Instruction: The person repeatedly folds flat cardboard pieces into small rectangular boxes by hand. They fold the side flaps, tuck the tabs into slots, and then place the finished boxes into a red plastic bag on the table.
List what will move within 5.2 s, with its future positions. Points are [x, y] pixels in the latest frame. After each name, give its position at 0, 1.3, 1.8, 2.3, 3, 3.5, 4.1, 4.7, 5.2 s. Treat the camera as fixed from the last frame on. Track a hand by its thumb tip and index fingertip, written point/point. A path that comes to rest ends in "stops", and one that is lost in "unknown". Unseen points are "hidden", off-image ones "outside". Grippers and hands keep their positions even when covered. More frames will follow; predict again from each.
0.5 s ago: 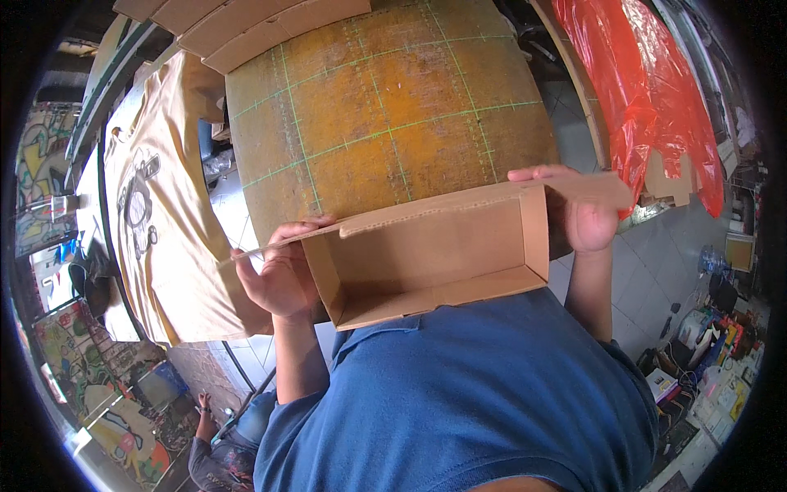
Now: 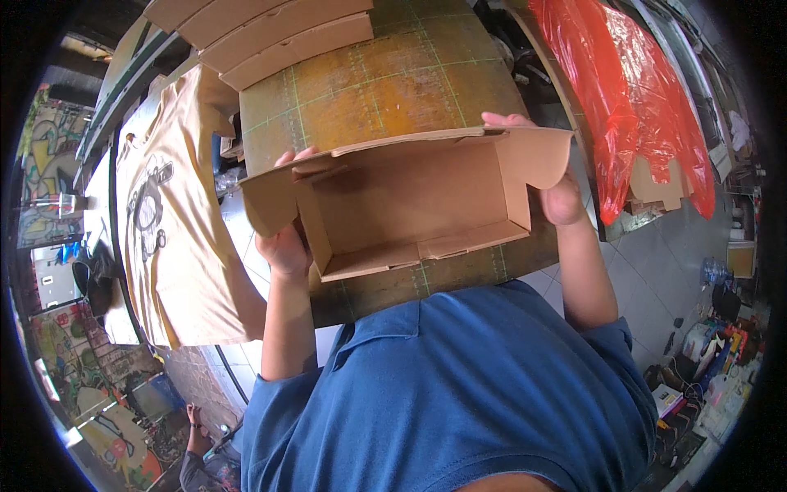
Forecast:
brown cardboard box: [412, 203] [426, 221] [403, 156] [404, 147] [402, 145] [402, 145] [408, 144] outside outside
left hand: [262, 206]/[288, 152] [298, 215]/[302, 184] [323, 175]/[292, 143] [385, 193]/[342, 150] [386, 197]/[343, 154] [382, 191]/[347, 155] [387, 212]/[394, 195] [184, 22]/[114, 21] [119, 7]/outside
right hand: [537, 161]/[507, 118] [529, 189]/[510, 152] [500, 148]/[506, 110] [442, 188]/[455, 153] [442, 187]/[457, 158] [440, 186]/[453, 163] [452, 197]/[448, 180] unknown

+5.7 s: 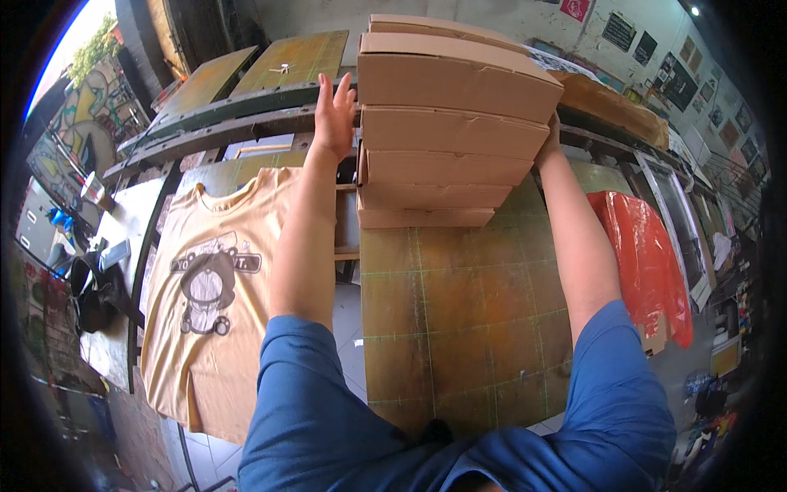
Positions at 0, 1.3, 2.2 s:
left hand: [322, 81]/[354, 86] [346, 130]/[372, 126] [290, 133]/[297, 127]
right hand: [542, 98]/[519, 93] [506, 144]/[486, 141] [560, 154]/[534, 149]

